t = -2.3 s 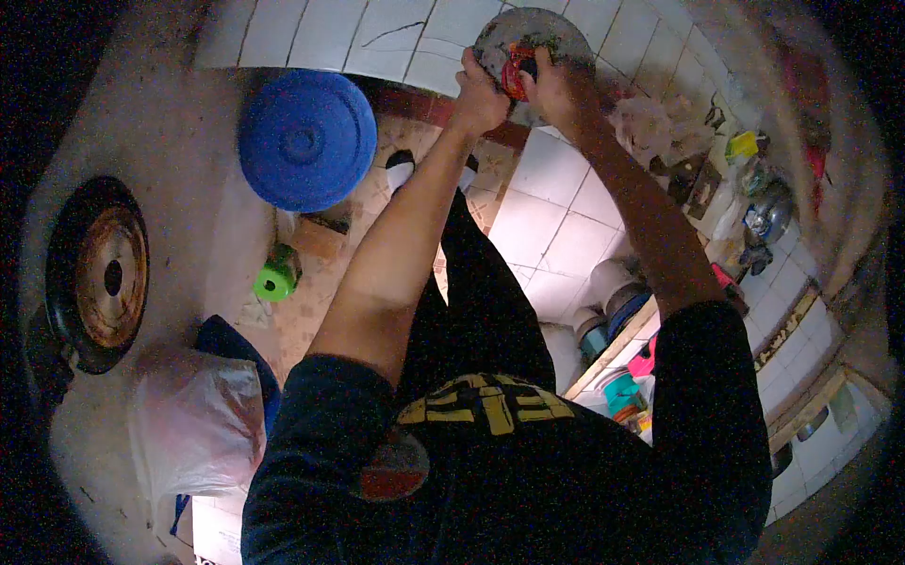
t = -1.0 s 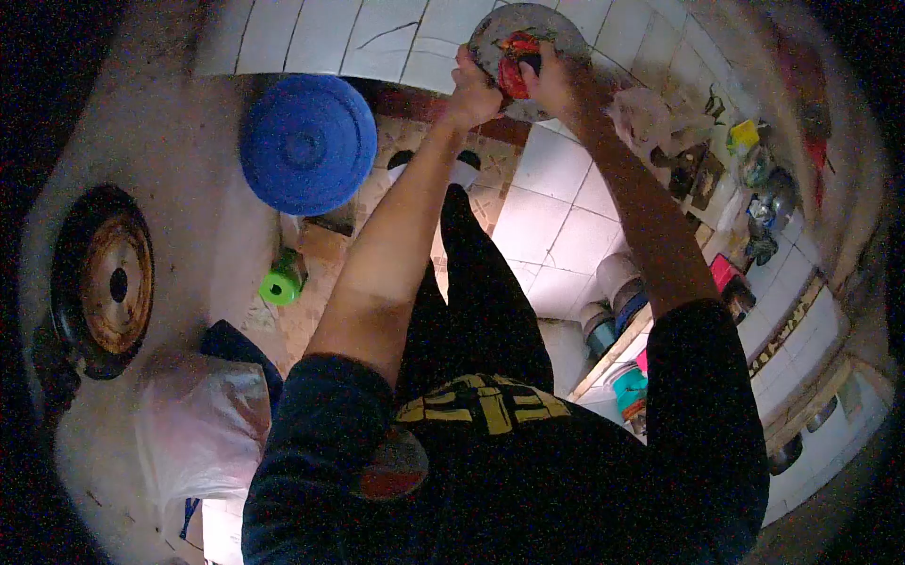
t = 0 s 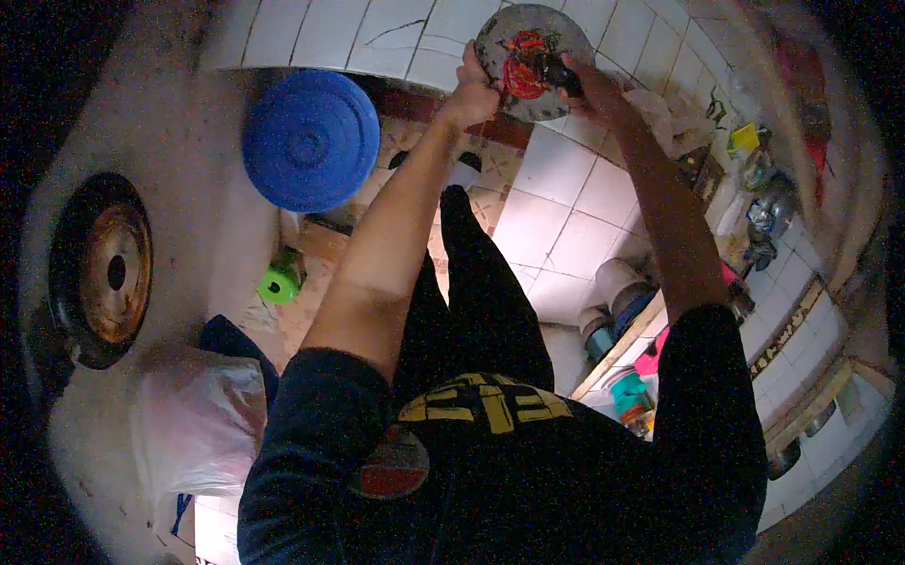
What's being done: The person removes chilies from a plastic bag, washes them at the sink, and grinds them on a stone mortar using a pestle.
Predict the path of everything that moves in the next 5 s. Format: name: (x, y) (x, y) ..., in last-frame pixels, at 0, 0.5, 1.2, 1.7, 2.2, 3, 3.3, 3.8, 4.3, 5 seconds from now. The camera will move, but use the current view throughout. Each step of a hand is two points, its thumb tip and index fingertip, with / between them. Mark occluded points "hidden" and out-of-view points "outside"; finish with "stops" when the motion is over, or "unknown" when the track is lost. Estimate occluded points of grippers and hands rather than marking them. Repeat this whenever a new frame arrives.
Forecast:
dark stone pestle: (563, 78) (535, 88) (530, 65) (529, 55) (533, 63) (530, 64) (533, 67) (516, 69) (531, 69) (517, 61)
left hand: (503, 88)/(465, 44) (502, 82)/(465, 41) (492, 69)/(465, 36) (500, 67)/(472, 38) (499, 71)/(480, 34) (495, 70)/(478, 35) (491, 79)/(471, 44) (484, 88)/(459, 57) (472, 81)/(447, 52) (474, 80)/(450, 56)
right hand: (566, 60)/(557, 75) (537, 100)/(540, 73) (519, 78)/(517, 52) (528, 69)/(535, 45) (523, 65)/(539, 44) (530, 66)/(546, 55) (526, 61)/(544, 50) (513, 74)/(529, 57) (520, 67)/(540, 54) (510, 72)/(527, 57)

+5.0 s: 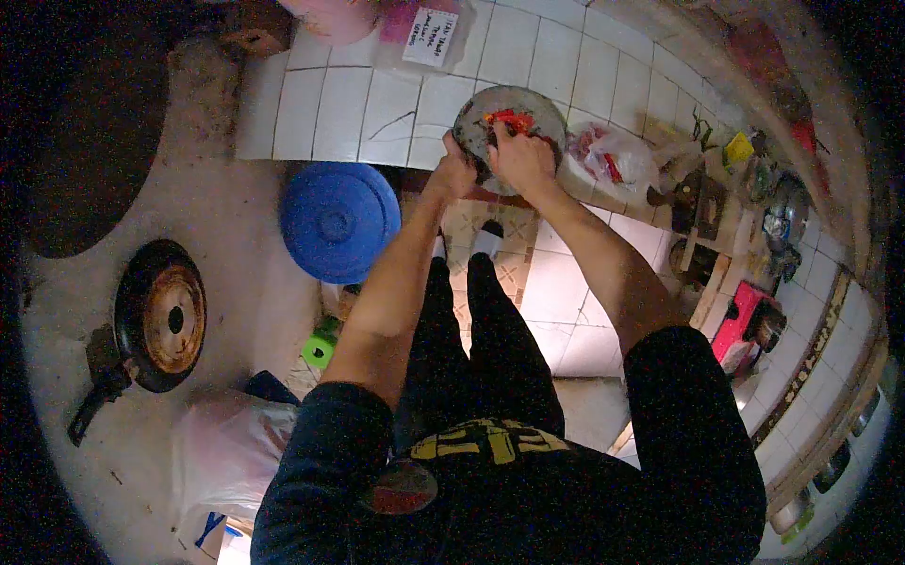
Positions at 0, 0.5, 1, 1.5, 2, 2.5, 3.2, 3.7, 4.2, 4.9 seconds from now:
dark stone pestle: (496, 137) (495, 132) (492, 127) (495, 134) (498, 132) (487, 122) (509, 127) (500, 129) (539, 117) (553, 138)
right hand: (492, 149)/(504, 131) (494, 138)/(507, 120) (491, 131)/(506, 116) (495, 142)/(506, 124) (497, 133)/(511, 114) (482, 126)/(494, 101) (499, 125)/(511, 110) (488, 129)/(499, 110) (535, 118)/(544, 114) (564, 125)/(563, 145)

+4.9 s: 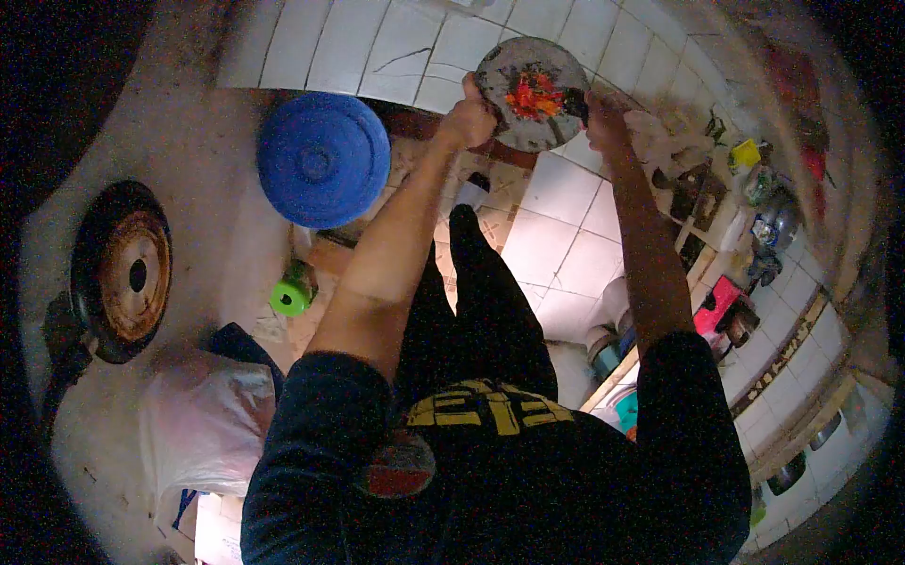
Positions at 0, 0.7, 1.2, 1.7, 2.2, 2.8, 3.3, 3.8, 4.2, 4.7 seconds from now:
dark stone pestle: (574, 103) (543, 96) (522, 87) (524, 83) (525, 86) (536, 100) (542, 95) (536, 86) (571, 97) (529, 85)
right hand: (589, 93)/(582, 112) (539, 93)/(559, 85) (517, 95)/(537, 72) (518, 88)/(538, 69) (521, 88)/(539, 69) (532, 109)/(548, 94) (536, 102)/(557, 85) (529, 87)/(551, 73) (561, 83)/(577, 81) (524, 92)/(544, 79)

